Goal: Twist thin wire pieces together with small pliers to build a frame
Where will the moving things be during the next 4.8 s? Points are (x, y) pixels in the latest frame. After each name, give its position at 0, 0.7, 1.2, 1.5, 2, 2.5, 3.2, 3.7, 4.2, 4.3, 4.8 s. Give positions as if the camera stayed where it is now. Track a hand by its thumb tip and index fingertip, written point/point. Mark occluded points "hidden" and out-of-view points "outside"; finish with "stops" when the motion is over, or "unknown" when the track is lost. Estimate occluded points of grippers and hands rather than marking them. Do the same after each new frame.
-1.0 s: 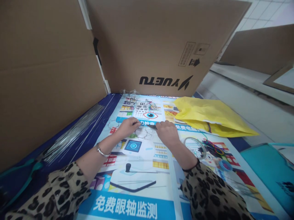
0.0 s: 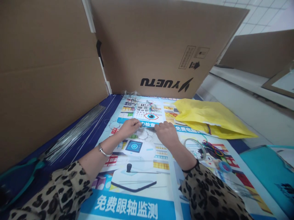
left hand: (141, 124)/(138, 129) (141, 124)/(137, 130) (141, 124)/(137, 130) (141, 124)/(137, 130) (141, 123)/(141, 128) (143, 126)/(142, 126) (139, 126)/(141, 125) (140, 125)/(140, 124) (141, 125)/(138, 124) (141, 126)/(139, 124) (145, 128)/(142, 127)

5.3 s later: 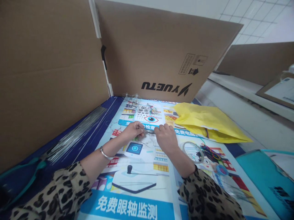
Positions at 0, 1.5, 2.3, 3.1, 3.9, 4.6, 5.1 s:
small pliers: (153, 133) (151, 133) (151, 136) (152, 134) (154, 133) (157, 132) (159, 129)

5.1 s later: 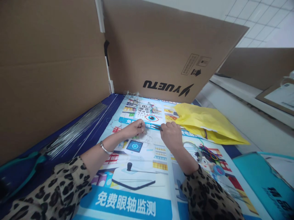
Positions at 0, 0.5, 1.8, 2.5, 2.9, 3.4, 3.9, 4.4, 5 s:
small pliers: (160, 128) (155, 132) (153, 132) (153, 133) (158, 129) (155, 131) (156, 130) (155, 132) (154, 133)
right hand: (163, 129)/(163, 129) (158, 131)/(158, 132) (158, 133)/(157, 133) (158, 133)/(157, 134) (161, 130)/(161, 130) (159, 131)/(158, 131) (160, 130)/(160, 131) (160, 130)/(160, 131) (158, 131)/(158, 133)

